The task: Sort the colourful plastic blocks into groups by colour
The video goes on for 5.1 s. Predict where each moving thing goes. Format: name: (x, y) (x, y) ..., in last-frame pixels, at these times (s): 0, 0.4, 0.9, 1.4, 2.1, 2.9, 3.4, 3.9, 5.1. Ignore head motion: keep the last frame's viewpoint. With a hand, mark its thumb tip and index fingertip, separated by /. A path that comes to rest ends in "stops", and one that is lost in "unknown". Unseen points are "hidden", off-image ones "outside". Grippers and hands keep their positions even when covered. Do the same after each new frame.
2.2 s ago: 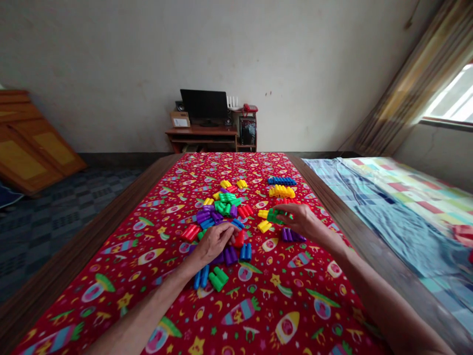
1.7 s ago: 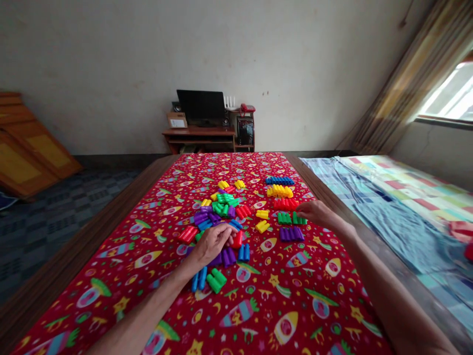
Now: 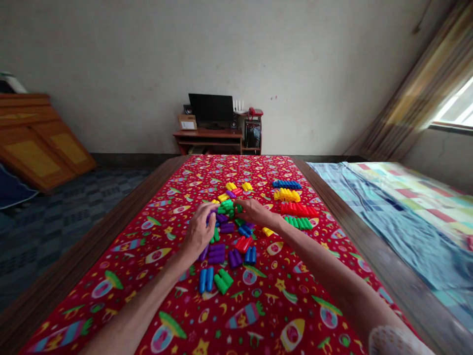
green plastic block: (239, 207) (282, 201) (321, 224) (317, 224) stops
red plastic block: hidden hidden hidden hidden (260, 214) (311, 192) (324, 199) (314, 204) (312, 207)
right hand: (239, 215)/(233, 209) (280, 207)/(277, 199) (319, 222)/(316, 222) (323, 223)/(319, 225) (268, 220)/(256, 216) (314, 193)/(312, 191) (324, 194)/(322, 193) (310, 201)/(307, 205) (311, 212)/(300, 208)

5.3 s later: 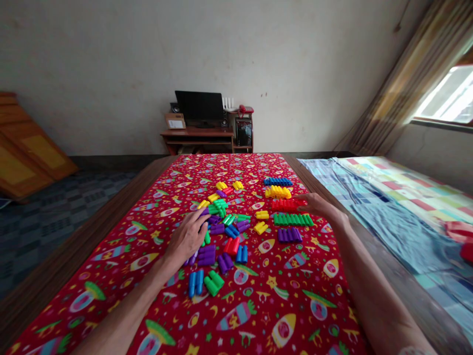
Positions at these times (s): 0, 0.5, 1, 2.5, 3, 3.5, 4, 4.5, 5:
red plastic block: (232, 246) (230, 248) (233, 235) (294, 200) (293, 202) hidden hidden hidden hidden
red plastic block: hidden hidden hidden (184, 235) (188, 235) (217, 219) (247, 217) (300, 199) (302, 201)
left hand: (206, 223)/(211, 217) (206, 223)/(211, 217) (208, 220)/(216, 213) (186, 218)/(188, 216) (186, 241)/(188, 235) (217, 229)/(214, 215) (232, 234)/(231, 220) (219, 225)/(222, 224) (214, 224)/(220, 225)
right hand: (300, 207)/(292, 201) (234, 253)/(232, 252) (241, 238)/(236, 238) (294, 204)/(288, 197) (294, 196)/(289, 191) (248, 226)/(240, 216) (252, 222)/(240, 209) (308, 203)/(299, 195) (303, 203)/(296, 196)

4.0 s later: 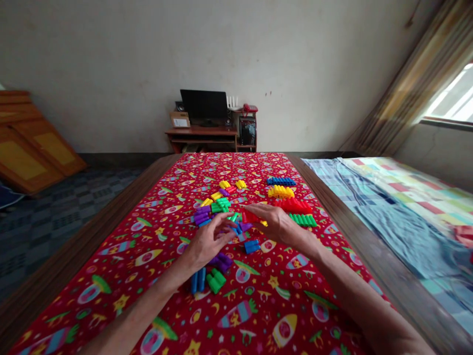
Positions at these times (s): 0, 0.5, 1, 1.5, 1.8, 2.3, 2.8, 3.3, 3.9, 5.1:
red plastic block: (250, 216) (304, 199) (305, 201) (304, 203) hidden hidden hidden hidden hidden hidden
yellow plastic block: hidden hidden hidden (264, 213) (274, 193) (299, 192) stops
yellow plastic block: (264, 224) (264, 224) (264, 224) (264, 224) (264, 224) (264, 224) (264, 224) (264, 224) (263, 205) (286, 189)
left hand: (235, 233)/(234, 218) (222, 223)/(225, 223) (217, 222)/(223, 223) (209, 224)/(218, 222) stops
right hand: (255, 221)/(242, 208) (312, 203)/(303, 195) (307, 204)/(299, 196) (273, 214)/(264, 213) (275, 197)/(270, 194) (299, 186)/(300, 191) (303, 191)/(301, 193) (291, 184)/(287, 188) (267, 211)/(258, 205) (283, 183)/(275, 181)

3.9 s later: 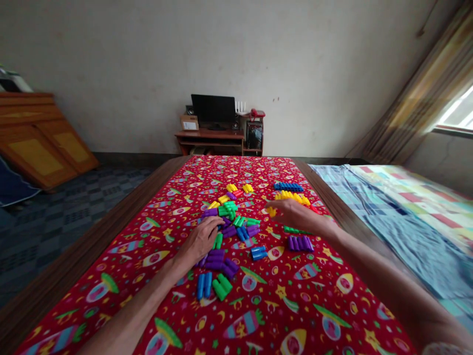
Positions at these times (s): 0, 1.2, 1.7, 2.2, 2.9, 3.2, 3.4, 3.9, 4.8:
yellow plastic block: (271, 210) (295, 195) hidden hidden hidden hidden hidden hidden hidden
yellow plastic block: (248, 188) (248, 188) (249, 195) (250, 201) (299, 190) (298, 193) (296, 195) hidden hidden
yellow plastic block: (223, 199) (223, 199) (223, 199) (223, 199) (223, 199) (223, 199) (223, 199) (221, 199) (222, 214)
left hand: (216, 228)/(226, 225) (216, 227)/(224, 226) (215, 227)/(225, 226) (216, 228)/(225, 225) (216, 226)/(225, 225) (215, 227)/(225, 225) (216, 227)/(225, 225) (215, 227)/(225, 225) (226, 220)/(226, 223)
right hand: (275, 217)/(266, 210) (291, 188)/(283, 186) unknown

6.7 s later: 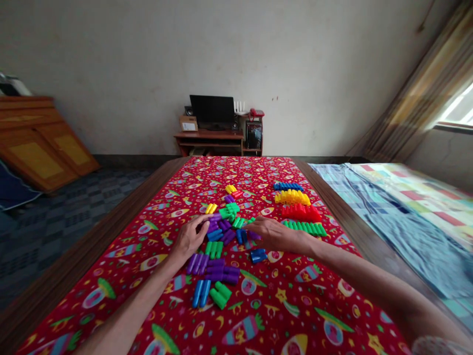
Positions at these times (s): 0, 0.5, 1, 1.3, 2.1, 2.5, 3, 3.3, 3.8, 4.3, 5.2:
purple plastic block: (253, 236) (259, 238) (260, 236) (278, 238) (320, 241) (314, 244) stops
purple plastic block: (228, 237) (228, 237) (228, 237) (228, 237) (228, 237) (228, 237) (248, 240) (260, 242) (330, 241) (324, 246) (327, 248)
left hand: (209, 222)/(213, 217) (219, 229)/(221, 218) (216, 226)/(217, 216) (215, 225)/(217, 216) (214, 224)/(215, 215) (212, 220)/(213, 216) (244, 246)/(243, 218) (250, 251)/(253, 237) (245, 251)/(255, 252) (251, 269)/(262, 260) (234, 241)/(230, 233)
right hand: (255, 241)/(245, 232) (257, 243)/(258, 238) (264, 240)/(254, 236) (269, 229)/(263, 232) (321, 244)/(326, 248) (322, 245)/(327, 255) (251, 260)/(242, 248) (262, 250)/(255, 246) (326, 244)/(334, 250) (332, 251)/(327, 251) (238, 245)/(239, 248)

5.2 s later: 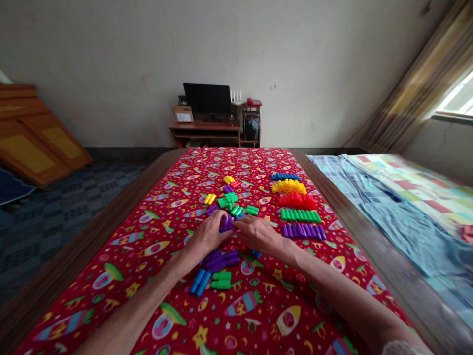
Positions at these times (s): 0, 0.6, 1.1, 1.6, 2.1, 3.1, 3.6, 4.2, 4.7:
purple plastic block: (225, 224) (222, 216) (232, 219) (243, 223) (288, 216) (293, 228) stops
purple plastic block: hidden hidden hidden (232, 224) (238, 225) (265, 238) (308, 223) (306, 230) (306, 229)
left hand: (233, 228)/(229, 221) (227, 218)/(225, 210) (239, 227)/(239, 209) (242, 228)/(243, 218) (244, 227)/(248, 221) (263, 241)/(269, 231) (238, 228)/(241, 221) (243, 232)/(244, 224) (234, 231)/(236, 231)
right hand: (237, 231)/(238, 234) (243, 230)/(241, 232) (248, 227)/(243, 221) (245, 233)/(245, 227) (286, 226)/(283, 215) (269, 249)/(263, 234) (310, 231)/(302, 224) (297, 225)/(291, 219) (240, 234)/(238, 232)

